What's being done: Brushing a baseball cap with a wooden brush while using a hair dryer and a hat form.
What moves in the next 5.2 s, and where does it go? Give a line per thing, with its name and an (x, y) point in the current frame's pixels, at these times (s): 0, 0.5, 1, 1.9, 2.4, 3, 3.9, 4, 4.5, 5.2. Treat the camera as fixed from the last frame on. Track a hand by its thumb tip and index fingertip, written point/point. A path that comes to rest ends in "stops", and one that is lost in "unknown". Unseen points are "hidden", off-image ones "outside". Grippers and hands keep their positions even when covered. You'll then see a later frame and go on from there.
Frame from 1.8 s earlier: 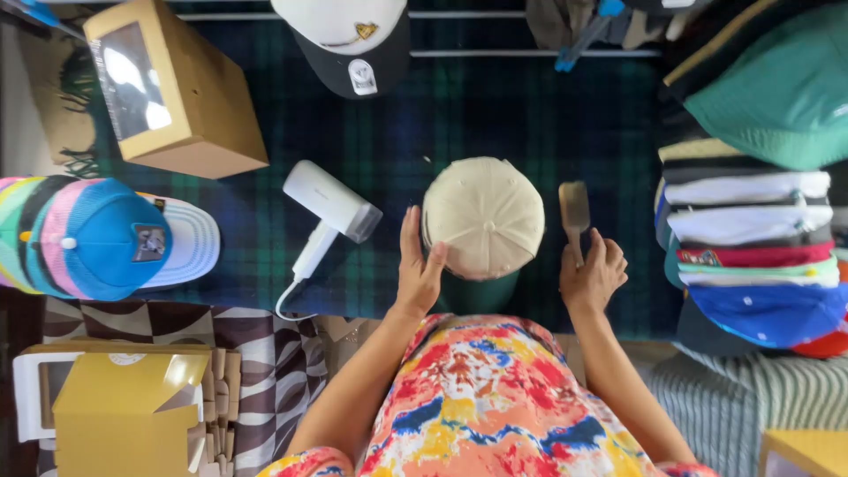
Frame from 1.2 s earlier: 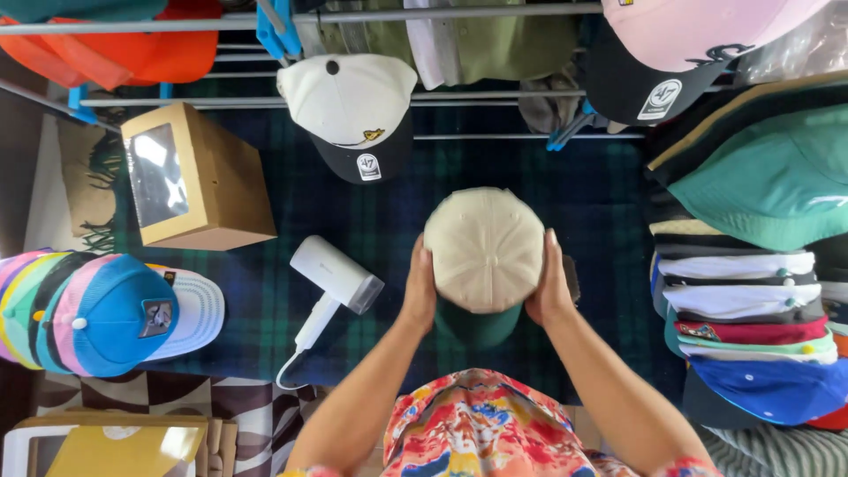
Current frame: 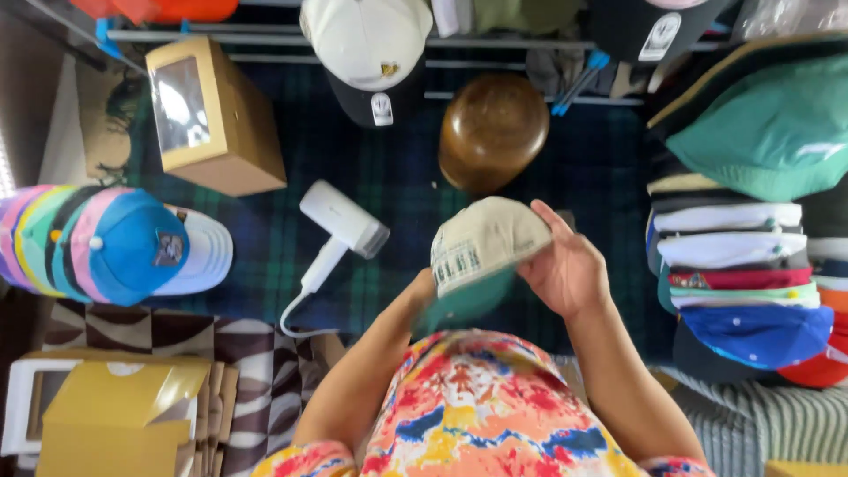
beige cap with green brim: (482, 258) (485, 259) (486, 254) (488, 266) (505, 269) (502, 265) (496, 269) (500, 265) (499, 270) (492, 265)
wooden brush: (567, 220) (561, 244) (619, 217) (479, 232) (464, 289) (455, 254) (484, 222) (487, 213) (466, 277) (494, 231)
left hand: (444, 244)/(455, 248) (429, 267)/(428, 261) (441, 271)/(434, 257) (448, 289)/(438, 271) (459, 297)/(448, 279) (454, 289)/(445, 275) (452, 290)/(445, 279) (453, 292)/(445, 279) (455, 306)/(448, 291) (459, 300)/(453, 287)
right hand: (559, 233)/(542, 205) (557, 239)/(565, 220) (598, 263)/(603, 256) (494, 251)/(498, 270) (482, 300)/(498, 303) (475, 283)/(503, 287) (491, 244)/(513, 263) (494, 241)/(515, 261) (484, 289)/(497, 300) (508, 252)/(511, 272)

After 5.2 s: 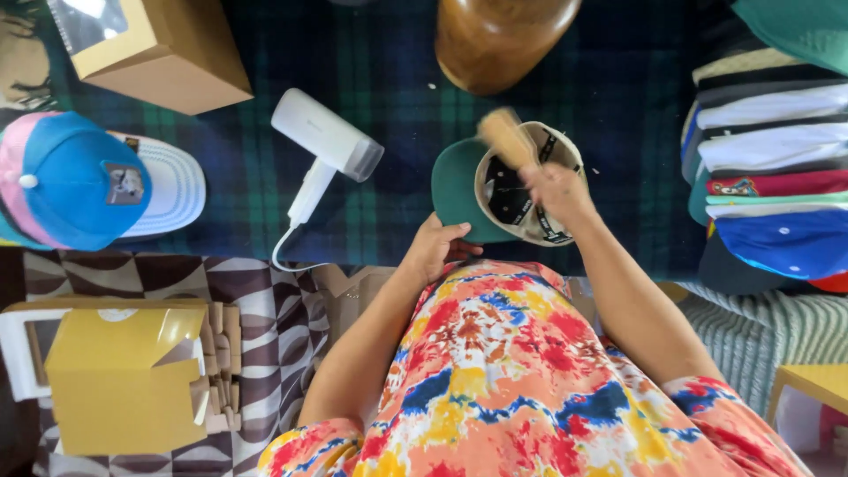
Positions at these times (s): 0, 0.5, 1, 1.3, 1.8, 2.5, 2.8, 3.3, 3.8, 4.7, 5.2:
wooden brush: (510, 142) (464, 213) (507, 133) (524, 122) (461, 207) (478, 164) (483, 169) (495, 161) (510, 116) (497, 160) (490, 179)
right hand: (526, 167)/(529, 191) (486, 223)/(508, 229) (519, 178)/(525, 199) (526, 151)/(527, 181) (482, 218)/(506, 220) (495, 184)/(521, 195) (503, 186)/(522, 198) (521, 172)/(527, 192) (533, 174)/(518, 174) (513, 181)/(536, 206) (530, 174)/(535, 197)

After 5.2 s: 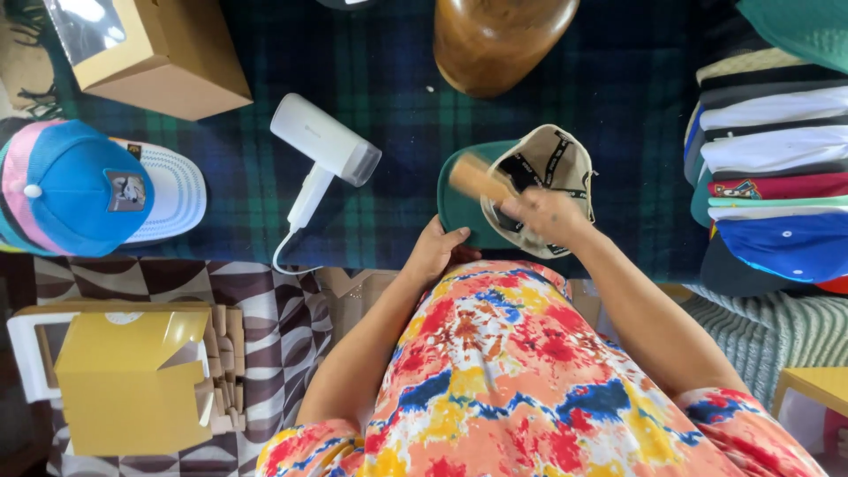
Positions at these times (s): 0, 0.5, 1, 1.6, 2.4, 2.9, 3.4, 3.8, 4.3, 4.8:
beige cap with green brim: (518, 189) (512, 194) (521, 195) (521, 194) (454, 165) (463, 158) (460, 144) stops
wooden brush: (485, 183) (539, 124) (475, 180) (481, 179) (566, 177) (574, 151) (509, 208) (512, 208) (534, 187) (550, 154)
left hand: (469, 230)/(462, 216) (469, 232)/(462, 218) (472, 233)/(465, 219) (470, 235)/(464, 223) (443, 218)/(436, 211) (450, 204)/(439, 198) (463, 189)/(459, 190) (452, 185)/(444, 189) (449, 181)/(443, 183) (455, 191)/(448, 192)
right hand: (525, 178)/(531, 201) (545, 152)/(538, 180) (495, 203)/(521, 203) (514, 202)/(523, 203) (577, 206)/(576, 228) (575, 180)/(572, 205) (529, 229)/(541, 235) (528, 228)/(545, 232) (549, 211)/(563, 230) (559, 181)/(562, 202)

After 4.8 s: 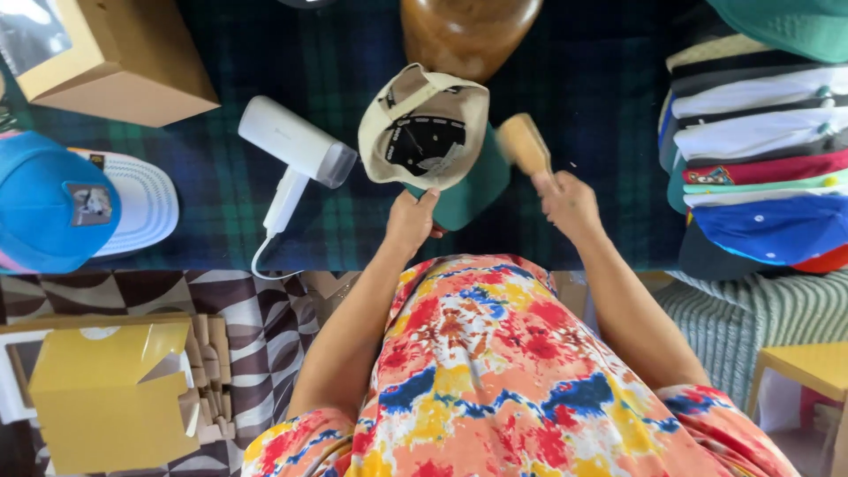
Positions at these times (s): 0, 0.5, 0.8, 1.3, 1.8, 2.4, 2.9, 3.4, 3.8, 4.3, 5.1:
beige cap with green brim: (433, 143) (440, 144) (437, 142) (433, 145) (441, 146) (456, 150) (462, 148) (463, 153) (465, 150) (463, 153) (465, 147)
wooden brush: (527, 150) (488, 200) (484, 224) (552, 155) (520, 161) (483, 173) (442, 186) (474, 159) (446, 189) (484, 149) (456, 184)
left hand: (433, 191)/(428, 192) (438, 193)/(435, 199) (442, 191)/(429, 188) (430, 192)/(426, 195) (438, 196)/(432, 198) (446, 215)/(429, 189) (444, 210)/(430, 193) (444, 214)/(434, 199) (438, 211)/(433, 202) (441, 213)/(437, 199) (435, 207)/(434, 203)
right hand: (538, 177)/(542, 197) (508, 211)/(532, 219) (505, 232)/(526, 234) (555, 184)/(567, 209) (531, 185)/(538, 200) (506, 207)/(514, 186) (465, 215)/(460, 193) (483, 191)/(485, 167) (469, 210)/(461, 195) (502, 183)/(500, 161) (476, 213)/(470, 194)

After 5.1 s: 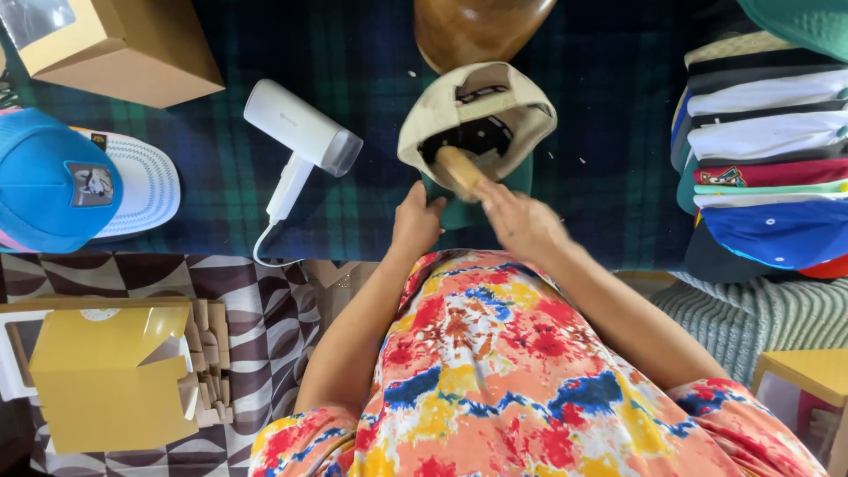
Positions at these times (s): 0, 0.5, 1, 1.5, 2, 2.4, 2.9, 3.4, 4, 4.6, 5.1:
beige cap with green brim: (474, 136) (473, 145) (475, 154) (478, 149) (482, 154) (466, 150) (473, 160) (482, 149) (469, 152) stops
wooden brush: (464, 175) (497, 144) (497, 126) (458, 175) (514, 119) (458, 153) (532, 150) (520, 130) (492, 156) (470, 193) (473, 200)
left hand: (441, 198)/(439, 193) (440, 198)/(436, 198) (440, 197)/(435, 194) (432, 192)/(425, 186) (431, 190)/(427, 183) (422, 190)/(418, 186) (420, 160)/(426, 145) (449, 199)/(443, 198) (421, 190)/(412, 182) (429, 185)/(419, 183) (415, 183)/(411, 187)
right hand: (483, 205)/(477, 185) (513, 179)/(509, 152) (519, 170)/(521, 157) (493, 205)/(478, 182) (525, 157)/(532, 136) (486, 183)/(478, 160) (543, 172)/(552, 157) (527, 175)/(535, 167) (508, 185)/(507, 177) (511, 219)/(497, 207) (503, 228)/(491, 215)

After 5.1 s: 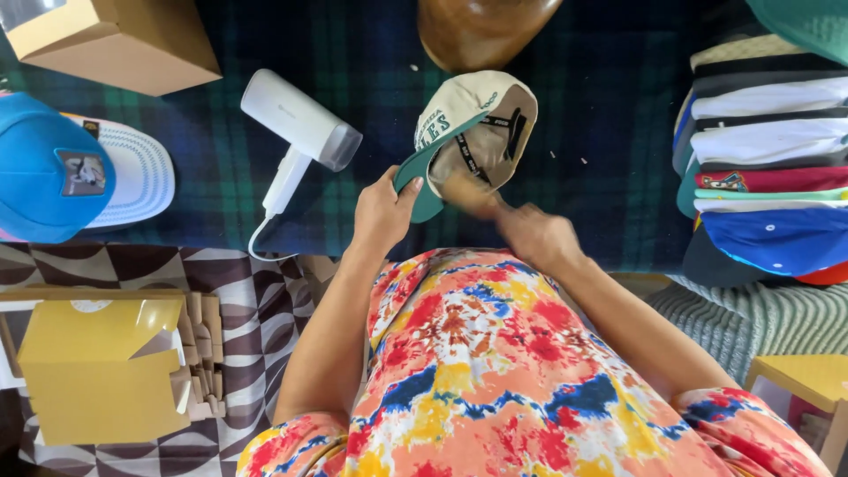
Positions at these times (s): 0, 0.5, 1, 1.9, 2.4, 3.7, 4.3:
beige cap with green brim: (469, 142) (470, 159) (472, 155) (468, 151) (461, 145) (469, 149) (453, 155)
wooden brush: (474, 197) (528, 147) (476, 174) (476, 191) (472, 163) (474, 168) (463, 208)
left hand: (417, 178)/(412, 182) (420, 188)/(408, 177) (423, 191)/(419, 188) (422, 189)/(414, 186) (409, 175)/(403, 172) (418, 181)/(413, 179) (408, 171)/(389, 166)
right hand: (504, 226)/(492, 213) (536, 176)/(531, 149) (501, 203)/(484, 187) (504, 215)/(491, 202) (499, 199)/(492, 188) (496, 195)/(485, 180) (494, 230)/(487, 217)

